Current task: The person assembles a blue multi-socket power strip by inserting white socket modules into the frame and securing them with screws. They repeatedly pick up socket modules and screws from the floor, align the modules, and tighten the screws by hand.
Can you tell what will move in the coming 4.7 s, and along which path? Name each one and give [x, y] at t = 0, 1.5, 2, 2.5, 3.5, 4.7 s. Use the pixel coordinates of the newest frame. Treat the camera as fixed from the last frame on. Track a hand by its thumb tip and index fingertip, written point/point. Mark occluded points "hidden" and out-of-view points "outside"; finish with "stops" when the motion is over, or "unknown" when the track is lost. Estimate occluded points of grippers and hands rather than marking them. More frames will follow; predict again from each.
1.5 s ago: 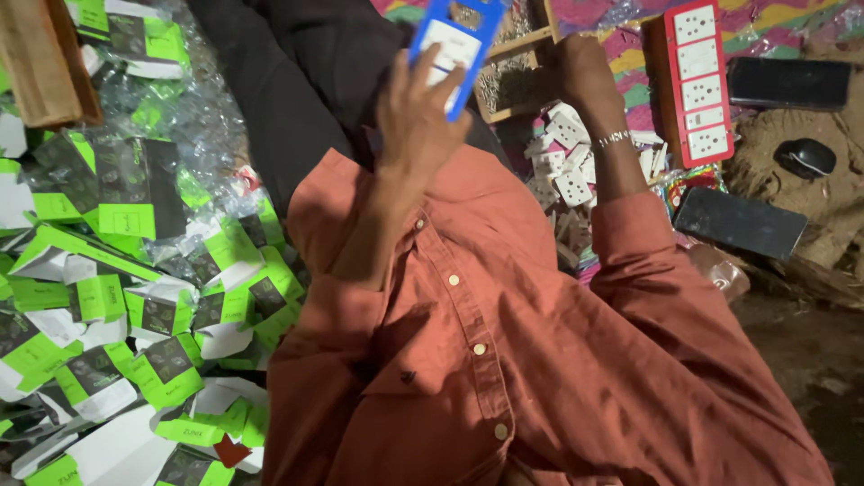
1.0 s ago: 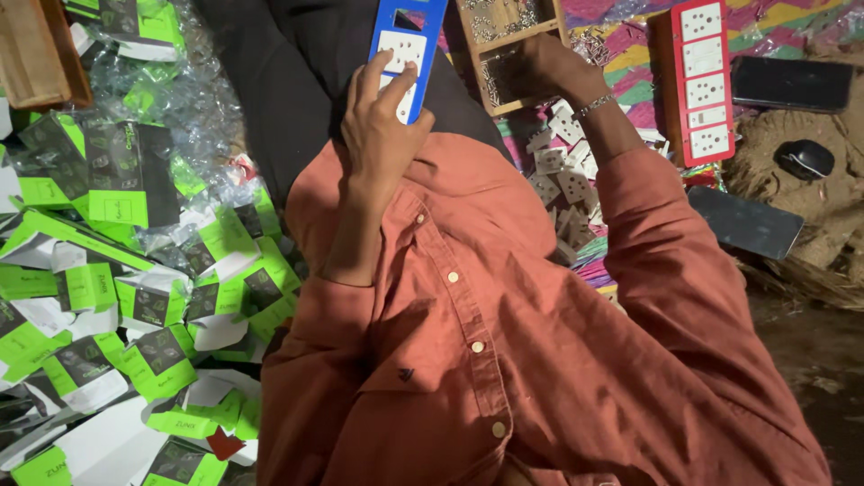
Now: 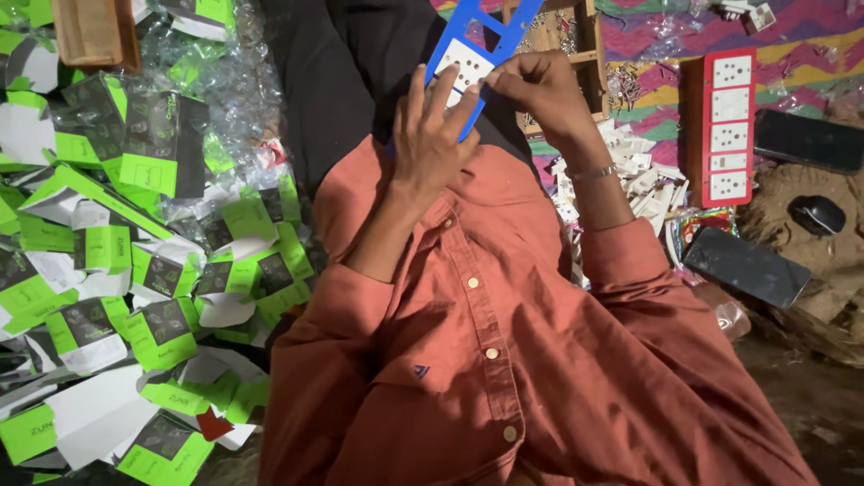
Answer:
blue faceplate with white sockets: [467, 68] [497, 86] [500, 105] stops
left hand: [468, 126]/[472, 87] [466, 130]/[478, 77] [482, 132]/[500, 93] [480, 132]/[498, 94] [483, 133]/[498, 98] [490, 130]/[506, 97]
right hand: [493, 76]/[507, 92] [558, 113]/[549, 123] [534, 76]/[531, 68] [511, 96]/[509, 90] [511, 100]/[510, 94] [513, 91]/[521, 89]

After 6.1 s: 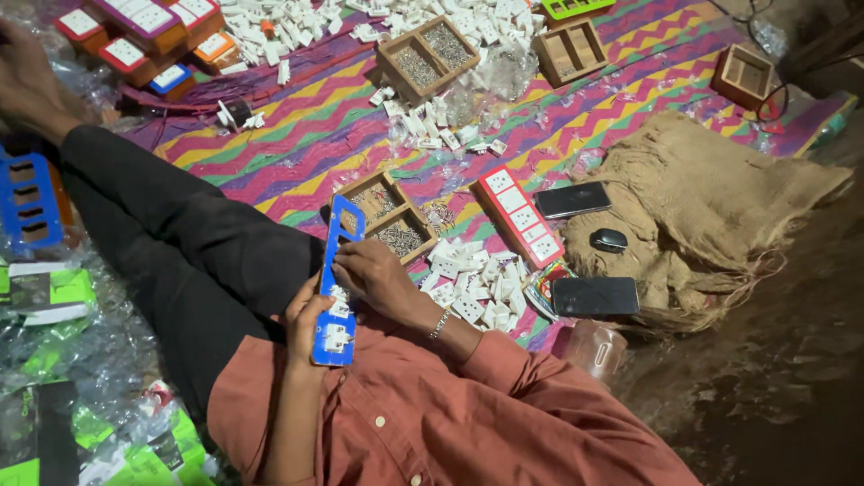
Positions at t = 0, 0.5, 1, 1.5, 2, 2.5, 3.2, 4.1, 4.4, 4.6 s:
blue faceplate with white sockets: [339, 281] [338, 282] [342, 280] [344, 279] [345, 279] [348, 270] [352, 269] [347, 279] stops
left hand: [328, 299]/[333, 266] [329, 300]/[332, 267] [332, 299]/[331, 268] [335, 299]/[333, 268] [336, 297]/[334, 266] stops
right hand: [335, 270]/[337, 260] [337, 271]/[335, 262] [339, 267]/[343, 260] [346, 269]/[346, 259] [350, 268]/[350, 258] [350, 257]/[353, 252] [349, 248]/[355, 251] [352, 270]/[347, 260] stops

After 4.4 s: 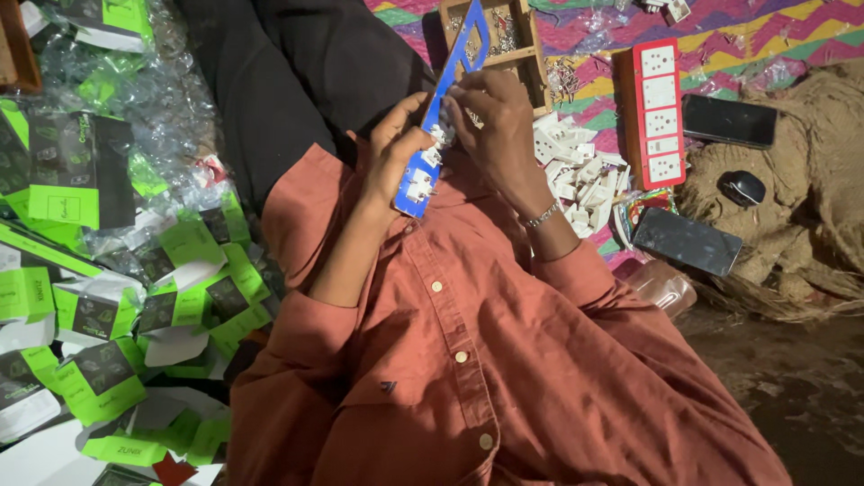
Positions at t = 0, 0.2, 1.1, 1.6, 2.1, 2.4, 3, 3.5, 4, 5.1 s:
left hand: [426, 135]/[434, 97] [430, 132]/[436, 91] [423, 134]/[425, 92] [424, 134]/[426, 93] [423, 131]/[425, 90] [427, 130]/[429, 89] [424, 125]/[432, 90] [425, 125]/[432, 90] [422, 124]/[429, 90] [407, 133]/[415, 96]
right hand: [448, 100]/[455, 90] [446, 107]/[451, 99] [506, 64]/[512, 57] unknown

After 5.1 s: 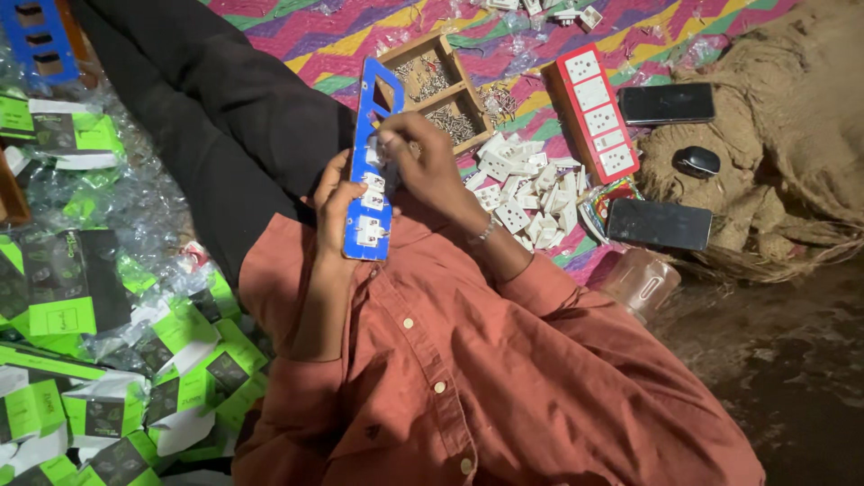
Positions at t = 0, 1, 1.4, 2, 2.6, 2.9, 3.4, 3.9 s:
blue faceplate with white sockets: [374, 159] [386, 146] [384, 148] [385, 149] [385, 152] [385, 152] [393, 153] [358, 136]
left hand: [361, 184]/[362, 150] [407, 197]/[403, 158] [405, 196]/[401, 162] [400, 196]/[397, 163] [395, 200]/[392, 179] [403, 202]/[394, 182] [413, 203]/[406, 173] [384, 183]/[365, 149]
right hand: [388, 136]/[387, 131] [417, 148]/[404, 154] [417, 149]/[402, 157] [419, 147]/[422, 149] [400, 163]/[412, 155] [404, 164]/[414, 156] [433, 135]/[432, 123] [476, 121]/[477, 119]

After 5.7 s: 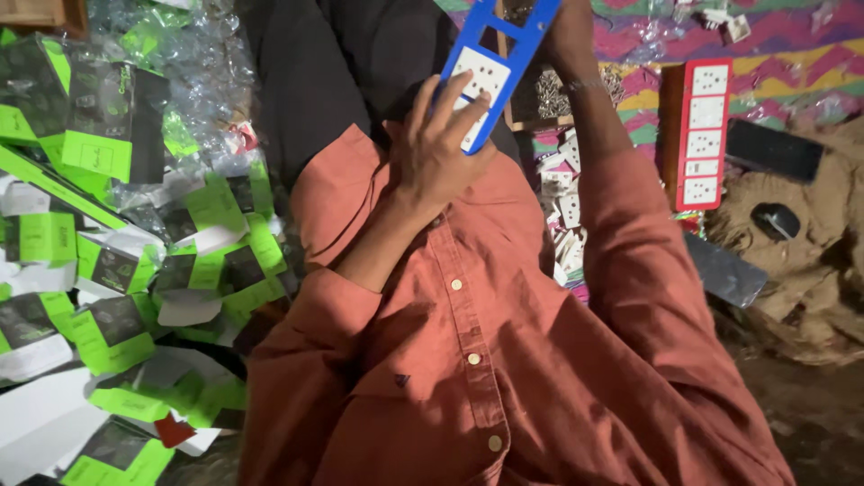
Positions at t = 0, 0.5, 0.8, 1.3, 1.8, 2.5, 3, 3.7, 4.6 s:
blue faceplate with white sockets: [479, 78] [489, 81] [488, 78] [488, 80] [489, 81] [467, 70] [454, 69] [486, 74] [482, 78]
left hand: [485, 136]/[484, 98] [491, 142]/[493, 104] [491, 139]/[494, 101] [491, 144]/[498, 96] [490, 142]/[500, 95] [472, 128]/[474, 81] [448, 118]/[440, 58] [463, 120]/[468, 73] [466, 115]/[473, 67]

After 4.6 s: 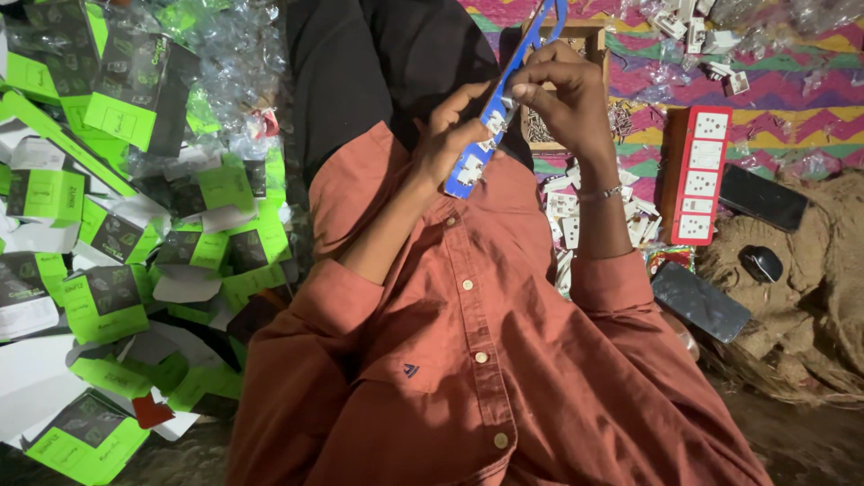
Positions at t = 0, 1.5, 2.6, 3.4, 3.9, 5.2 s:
right hand: [512, 90]/[514, 86] [518, 92]/[523, 82] [509, 89]/[519, 85] [520, 100]/[524, 91] [519, 98]/[523, 93] [542, 79]/[541, 96]

